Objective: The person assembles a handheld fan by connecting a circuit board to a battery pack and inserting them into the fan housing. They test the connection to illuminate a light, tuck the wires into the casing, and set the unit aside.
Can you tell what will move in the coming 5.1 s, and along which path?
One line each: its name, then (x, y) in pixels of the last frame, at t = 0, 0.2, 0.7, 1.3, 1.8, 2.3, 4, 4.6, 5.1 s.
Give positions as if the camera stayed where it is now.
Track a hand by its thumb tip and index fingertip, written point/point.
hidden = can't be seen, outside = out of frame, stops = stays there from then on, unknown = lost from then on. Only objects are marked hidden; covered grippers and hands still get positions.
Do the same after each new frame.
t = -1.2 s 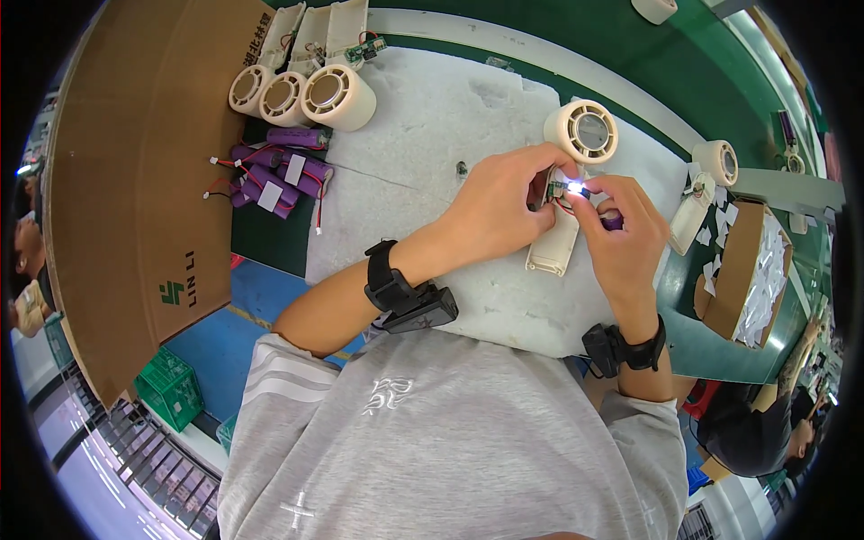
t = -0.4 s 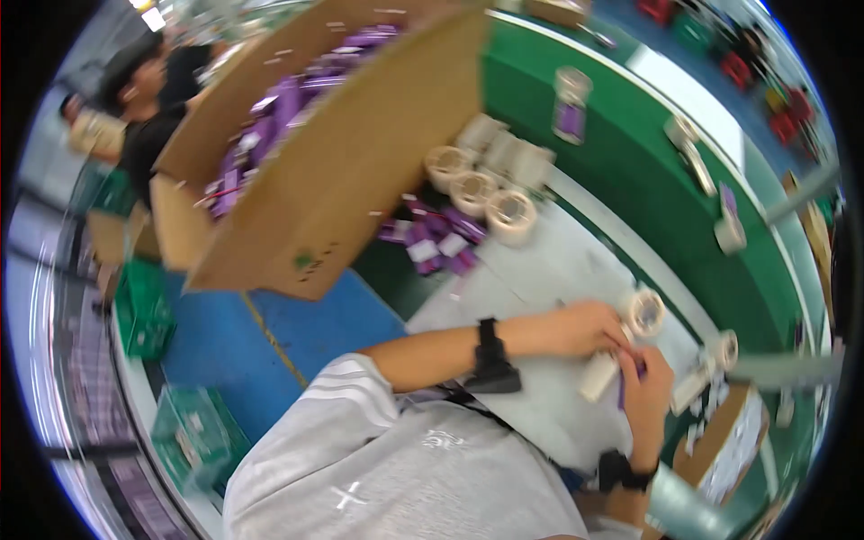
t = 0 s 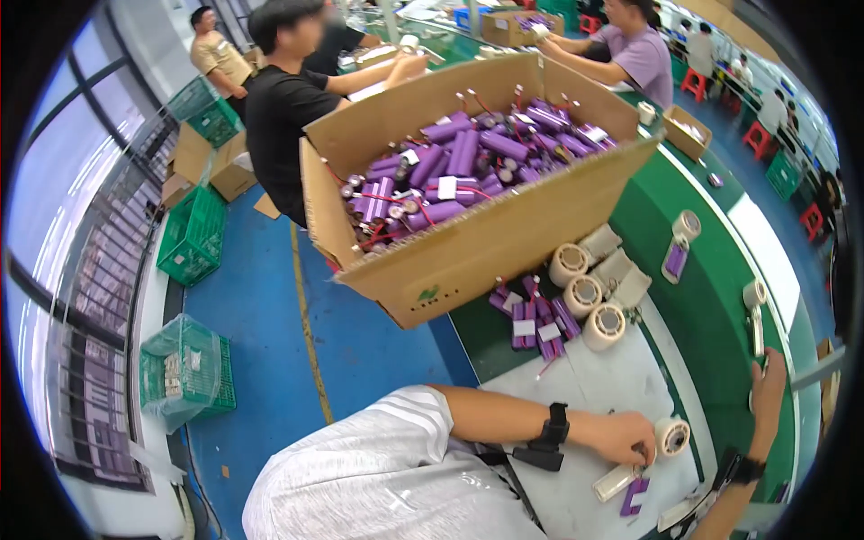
purple two-cell battery pack: (633, 497) (633, 497) (633, 497) (632, 496) (632, 496) (633, 492) (633, 499) (616, 511) (633, 515)
cream fan housing with open handle: (755, 315) (761, 321) (751, 352) (648, 353) (638, 362) stops
right hand: (758, 370)/(769, 349) (761, 353)/(772, 334) (740, 362)/(747, 358) (623, 381)/(635, 379) (636, 503)/(646, 494) (630, 503)/(631, 506) unknown

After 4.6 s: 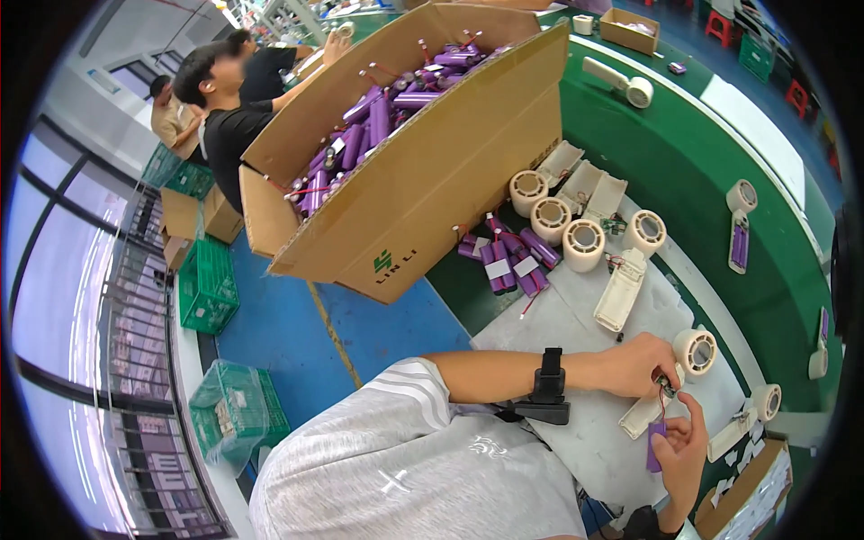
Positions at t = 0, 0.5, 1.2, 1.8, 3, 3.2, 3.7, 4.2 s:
purple two-cell battery pack: (656, 447) (673, 449) (638, 430) (639, 422) (644, 415) stops
right hand: (656, 443)/(681, 398) (658, 479)/(682, 408) (617, 456)/(654, 411) (616, 444)/(646, 420) (620, 437)/(652, 435) (623, 435)/(652, 432) (621, 440)/(646, 433) (621, 441)/(650, 419)

